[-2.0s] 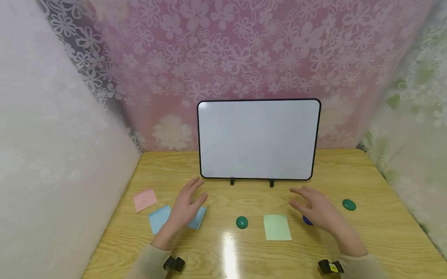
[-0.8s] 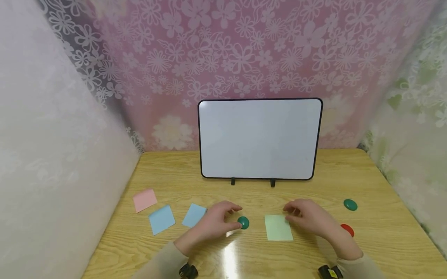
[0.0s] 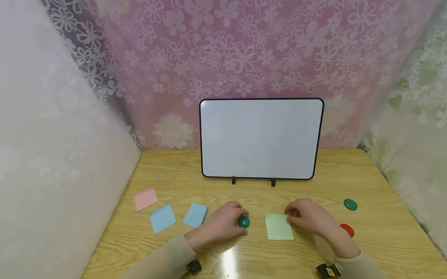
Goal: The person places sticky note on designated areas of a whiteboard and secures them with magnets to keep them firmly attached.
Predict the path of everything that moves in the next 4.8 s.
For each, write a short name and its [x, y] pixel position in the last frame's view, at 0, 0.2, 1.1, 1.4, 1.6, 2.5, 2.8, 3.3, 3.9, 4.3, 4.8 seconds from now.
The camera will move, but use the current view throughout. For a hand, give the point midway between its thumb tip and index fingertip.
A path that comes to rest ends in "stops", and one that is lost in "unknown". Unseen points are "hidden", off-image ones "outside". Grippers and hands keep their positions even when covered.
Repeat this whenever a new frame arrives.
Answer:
green round magnet: [244, 222] [244, 222] [244, 222] [244, 222] [244, 222] [244, 223] [244, 222] [243, 218] [240, 209] [239, 206] [235, 199]
light green sticky note: [279, 227] [279, 227] [279, 227] [279, 227] [279, 227] [280, 228] [280, 228] [279, 227] [275, 219] [275, 217] [270, 207]
left hand: [252, 222] [252, 223] [251, 224] [251, 224] [251, 224] [252, 225] [251, 223] [250, 218] [247, 209] [246, 206] [241, 199]
right hand: [289, 217] [289, 217] [289, 220] [290, 220] [290, 220] [290, 220] [291, 220] [289, 217] [287, 210] [287, 207] [283, 199]

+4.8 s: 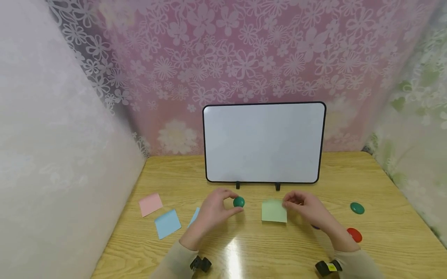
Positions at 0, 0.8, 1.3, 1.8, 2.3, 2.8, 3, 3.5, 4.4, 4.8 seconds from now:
green round magnet: [239, 202] [237, 198] [234, 195] [233, 194] [231, 193] [228, 187] [226, 183] [227, 177] [226, 166] [228, 164]
light green sticky note: [275, 211] [270, 201] [266, 195] [259, 190] [254, 187] [252, 183] [250, 181] [245, 177] [244, 166] [240, 162]
left hand: [245, 203] [243, 199] [240, 196] [239, 195] [238, 195] [235, 188] [234, 184] [233, 178] [233, 168] [234, 164]
right hand: [287, 202] [283, 192] [279, 185] [273, 180] [267, 178] [264, 174] [263, 172] [258, 168] [257, 158] [252, 153]

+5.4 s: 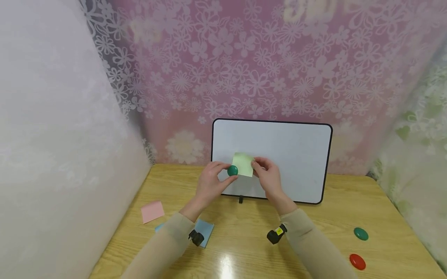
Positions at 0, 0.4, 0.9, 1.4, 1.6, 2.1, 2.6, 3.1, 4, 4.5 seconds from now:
green round magnet: [233, 170] [232, 169] [231, 164] [230, 158] [229, 154] [228, 148] [227, 142] [228, 138] stops
light green sticky note: [242, 165] [241, 163] [239, 160] [237, 156] [237, 154] [236, 150] [233, 149] [233, 147] stops
left hand: [239, 172] [239, 170] [238, 166] [236, 159] [236, 156] [234, 148] [232, 142] [234, 138] stops
right hand: [257, 160] [254, 158] [252, 155] [250, 151] [249, 149] [248, 145] [246, 144] [245, 141] stops

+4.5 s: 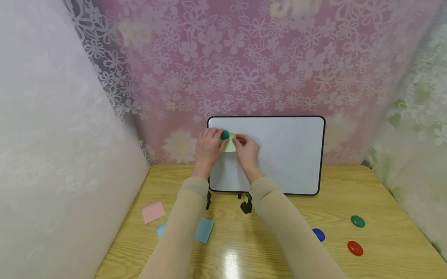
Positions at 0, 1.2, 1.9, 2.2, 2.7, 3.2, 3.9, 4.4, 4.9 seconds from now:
left hand: [230, 135] [230, 135] [229, 135] [230, 134] [230, 134] [230, 136] [227, 138] [231, 144] [233, 149]
right hand: [239, 136] [238, 136] [238, 136] [240, 136] [242, 136] [244, 137] [247, 138] [248, 144] [252, 149]

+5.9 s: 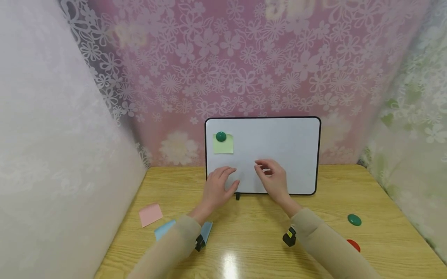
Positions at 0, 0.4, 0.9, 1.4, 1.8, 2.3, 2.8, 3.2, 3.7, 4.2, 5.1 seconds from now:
left hand: [242, 175] [242, 184] [241, 194] [236, 203] [232, 211] [218, 217] [212, 222] [214, 223] stops
right hand: [260, 164] [262, 175] [265, 192] [273, 200] [283, 204] [298, 216] [311, 225] [318, 231] [320, 235] [319, 234] [319, 238]

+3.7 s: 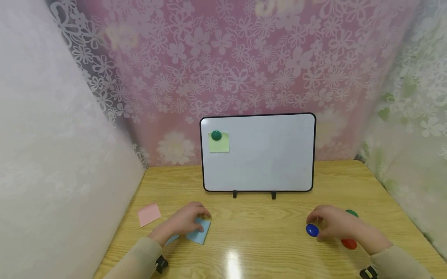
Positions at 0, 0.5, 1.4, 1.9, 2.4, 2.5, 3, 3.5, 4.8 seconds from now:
light blue sticky note: [199, 231] [199, 230] [199, 237] [204, 233] [208, 234] [209, 233] [211, 230] [208, 220] [206, 211]
left hand: [213, 223] [213, 224] [211, 224] [213, 221] [212, 221] [212, 220] [211, 217] [210, 208] [206, 201]

